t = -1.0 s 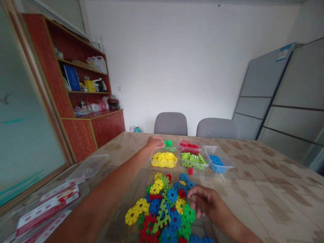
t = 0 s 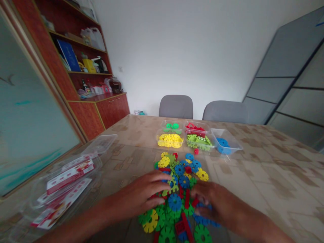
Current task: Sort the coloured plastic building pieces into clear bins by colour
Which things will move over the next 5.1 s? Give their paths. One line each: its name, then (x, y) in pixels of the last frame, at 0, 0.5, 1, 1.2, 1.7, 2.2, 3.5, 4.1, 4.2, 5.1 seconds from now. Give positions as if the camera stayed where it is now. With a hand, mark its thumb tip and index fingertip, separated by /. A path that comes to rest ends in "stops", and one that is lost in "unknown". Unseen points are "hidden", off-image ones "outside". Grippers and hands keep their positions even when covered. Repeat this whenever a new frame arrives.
blue flower disc: (215, 220) (215, 220) (215, 220) (220, 226) (218, 228) (185, 174) hidden hidden hidden hidden
blue flower disc: (175, 202) (175, 202) (175, 202) (175, 202) (175, 202) (175, 202) (175, 203) (189, 170) (206, 149) hidden
left hand: (165, 203)/(175, 193) (175, 206)/(176, 209) (174, 205)/(178, 207) (172, 199)/(176, 201) (169, 213)/(176, 204) (173, 207)/(173, 206) (161, 184)/(159, 187) (161, 185)/(160, 188) (161, 184)/(160, 188) (142, 219)/(155, 193)
right hand: (201, 210)/(195, 204) (200, 194)/(198, 193) (208, 205)/(203, 202) (223, 227)/(211, 215) (221, 228)/(211, 217) (186, 172)/(183, 168) (178, 212)/(175, 193) (189, 168)/(190, 164) (205, 148)/(207, 146) (190, 200)/(185, 193)

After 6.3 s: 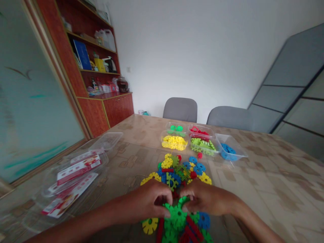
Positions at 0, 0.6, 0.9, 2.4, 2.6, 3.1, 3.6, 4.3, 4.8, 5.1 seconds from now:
green flower disc: (176, 214) (176, 220) (174, 216) (176, 127) (174, 128) hidden hidden hidden hidden hidden
bunch of green flower discs: hidden hidden hidden hidden hidden (186, 215) (186, 215) (186, 215) (186, 215) outside
left hand: (168, 218)/(169, 212) outside/(190, 206) (173, 240)/(179, 211) (179, 120)/(180, 121) (172, 128)/(173, 128) (165, 178)/(171, 168) (165, 179)/(171, 178) (138, 227)/(158, 197) (160, 221)/(158, 221) outside
right hand: (186, 213)/(183, 213) (197, 205)/(192, 203) (199, 188)/(193, 185) (196, 192)/(192, 190) (197, 187)/(193, 187) (199, 171)/(193, 174) (202, 171)/(196, 173) (200, 195)/(195, 197) (198, 221)/(188, 214) (196, 210)/(195, 219)

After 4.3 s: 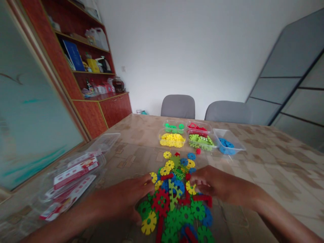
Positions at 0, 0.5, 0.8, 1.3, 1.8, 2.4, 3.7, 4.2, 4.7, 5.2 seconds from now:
bunch of green flower discs: (176, 219) (176, 219) (164, 242) (166, 238) (171, 241) (174, 226) (179, 216) (177, 215) (173, 191) (177, 118)
left hand: (138, 226)/(157, 195) (158, 219)/(157, 218) outside outside/(165, 240) outside outside/(172, 230) (168, 229)/(172, 214) (170, 227)/(180, 203) (174, 202)/(173, 191) (179, 120)/(179, 120)
right hand: (198, 191)/(193, 193) (197, 216)/(186, 210) (194, 205)/(194, 214) (205, 219)/(194, 206) outside/(202, 232) (202, 221)/(189, 214) (190, 218)/(189, 207) (193, 219)/(187, 212) (189, 195)/(192, 196) (193, 198)/(191, 200)

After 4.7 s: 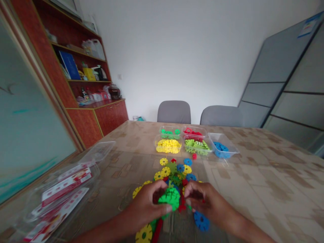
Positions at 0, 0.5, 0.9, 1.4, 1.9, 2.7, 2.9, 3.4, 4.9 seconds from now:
bunch of green flower discs: (170, 199) (172, 124) (171, 133) stops
lime toothed square piece: hidden hidden hidden (172, 167) (172, 167) (172, 167) (172, 167) (172, 169) (175, 177)
lime toothed triangle piece: (173, 193) (173, 193) (173, 193) (173, 193) (173, 193) (189, 195) (191, 187) (194, 216) (194, 216)
left hand: (171, 211)/(170, 199) (174, 126)/(174, 126) (166, 137)/(166, 136) (162, 186)/(165, 175) (160, 187)/(164, 188) (161, 187)/(166, 188) (161, 182)/(168, 176) (171, 176)/(176, 162) (173, 187)/(181, 165)
right hand: (186, 203)/(189, 204) (190, 206)/(188, 208) (198, 185)/(199, 189) (200, 187)/(194, 186) (188, 204)/(178, 186) (197, 191)/(196, 197) (199, 184)/(198, 189) (194, 193)/(195, 197) outside

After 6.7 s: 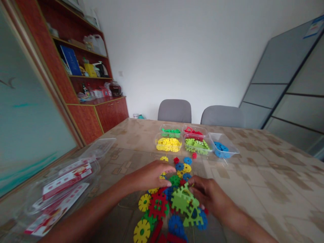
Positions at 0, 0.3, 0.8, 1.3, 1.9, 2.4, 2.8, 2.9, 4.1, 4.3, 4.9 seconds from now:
lime toothed square piece: (181, 200) (180, 199) (180, 201) (191, 181) (215, 159) (217, 146) (200, 139) (200, 141) (199, 142) (198, 143) hidden
lime toothed triangle piece: (193, 215) (197, 216) (200, 227) (200, 227) (204, 230) (203, 229) hidden hidden hidden hidden (189, 179)
left hand: (172, 188)/(177, 175) (176, 215)/(183, 187) (175, 218)/(179, 194) (183, 199)/(186, 169) outside/(206, 219) (203, 239)/(194, 227) (200, 232)/(196, 222) (201, 232)/(197, 222) (204, 234)/(195, 225) (203, 234)/(194, 227) (185, 183)/(183, 183)
right hand: (189, 189)/(191, 196) (199, 209)/(201, 216) (198, 197)/(194, 202) (196, 179)/(196, 179) (219, 157)/(223, 164) (217, 142)/(219, 148) (202, 136)/(203, 134) (202, 136)/(203, 135) (203, 144)/(203, 140) (202, 143)/(203, 140) (203, 165)/(199, 169)

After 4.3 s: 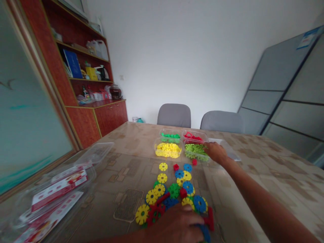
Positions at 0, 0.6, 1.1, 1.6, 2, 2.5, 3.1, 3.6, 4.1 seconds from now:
lime toothed triangle piece: hidden (190, 189) (199, 149) (199, 149) (199, 149) (199, 149) (199, 149) (199, 149) hidden
lime toothed triangle piece: (193, 231) (193, 231) (188, 235) (189, 237) (196, 238) (197, 242) (204, 242) (203, 164) (204, 156)
left hand: outside/(195, 242) (185, 193)/(183, 193) (170, 171)/(170, 174) (170, 178)/(171, 181) (169, 179)/(171, 182) (169, 181)/(171, 184) (167, 183)/(170, 185) stops
right hand: (202, 149)/(203, 146) (204, 173)/(200, 178) (197, 233)/(187, 223) (203, 238)/(191, 226) outside/(191, 233) outside/(195, 223) outside (206, 169)/(204, 166) (204, 150)/(205, 150)

